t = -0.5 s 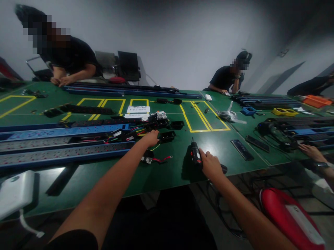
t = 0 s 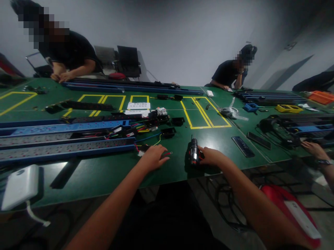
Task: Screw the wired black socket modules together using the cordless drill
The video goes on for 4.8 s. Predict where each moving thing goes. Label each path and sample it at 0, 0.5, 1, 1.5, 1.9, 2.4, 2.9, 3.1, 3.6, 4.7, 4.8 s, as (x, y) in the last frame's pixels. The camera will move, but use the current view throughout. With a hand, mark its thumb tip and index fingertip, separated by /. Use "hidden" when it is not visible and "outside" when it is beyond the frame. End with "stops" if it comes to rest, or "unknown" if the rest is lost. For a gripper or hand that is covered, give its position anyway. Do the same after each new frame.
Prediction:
black wired module with red leads: (146, 149) (143, 150) (144, 145) (144, 143) (144, 142) (144, 143) (144, 143) (145, 143) (147, 143) (145, 139) (146, 139)
left hand: (168, 158)/(168, 152) (164, 147)/(163, 147) (161, 139)/(159, 141) (163, 138)/(161, 138) (162, 138)/(161, 138) (163, 139)/(161, 139) (164, 139)/(161, 138) (165, 138)/(162, 137) (156, 150)/(153, 139) (152, 141)/(151, 131) (153, 141)/(153, 133)
right hand: (202, 163)/(197, 147) (180, 140)/(181, 132) (173, 134)/(167, 129) (175, 134)/(167, 127) (175, 133)/(167, 127) (174, 135)/(167, 129) (172, 137)/(168, 126) (173, 137)/(171, 126) (169, 131)/(171, 125) (174, 130)/(171, 125) (174, 130)/(170, 125)

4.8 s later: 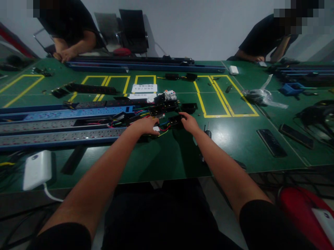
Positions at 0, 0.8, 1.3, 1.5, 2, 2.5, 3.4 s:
left hand: (158, 133)/(158, 122) (164, 133)/(160, 128) (169, 129)/(169, 128) (168, 129)/(168, 128) (168, 128)/(167, 128) (169, 129)/(167, 129) (179, 144)/(179, 144)
right hand: (183, 119)/(179, 113) (184, 120)/(180, 113) (184, 120)/(180, 113) (184, 119)/(180, 113) (184, 119)/(180, 113) (186, 118)/(182, 112) (181, 150)/(179, 148)

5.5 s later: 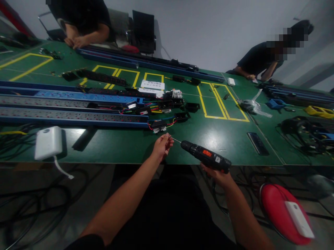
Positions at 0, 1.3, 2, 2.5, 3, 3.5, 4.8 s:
black and orange cordless drill: hidden (211, 154) (226, 121) (212, 105) (209, 105) (205, 106) (205, 107)
left hand: (169, 133)/(170, 136) (171, 133)/(175, 136) (179, 117)/(177, 110) (180, 118)/(178, 112) (179, 120)/(176, 113) (178, 119)/(176, 113) (175, 118)/(175, 118)

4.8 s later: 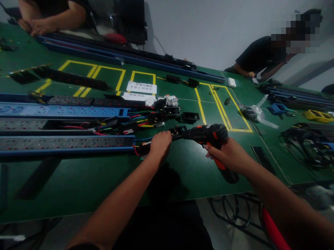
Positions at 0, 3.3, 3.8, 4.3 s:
black and orange cordless drill: (210, 135) (191, 123) stops
right hand: (204, 146)/(205, 147) (194, 140)/(195, 135) unknown

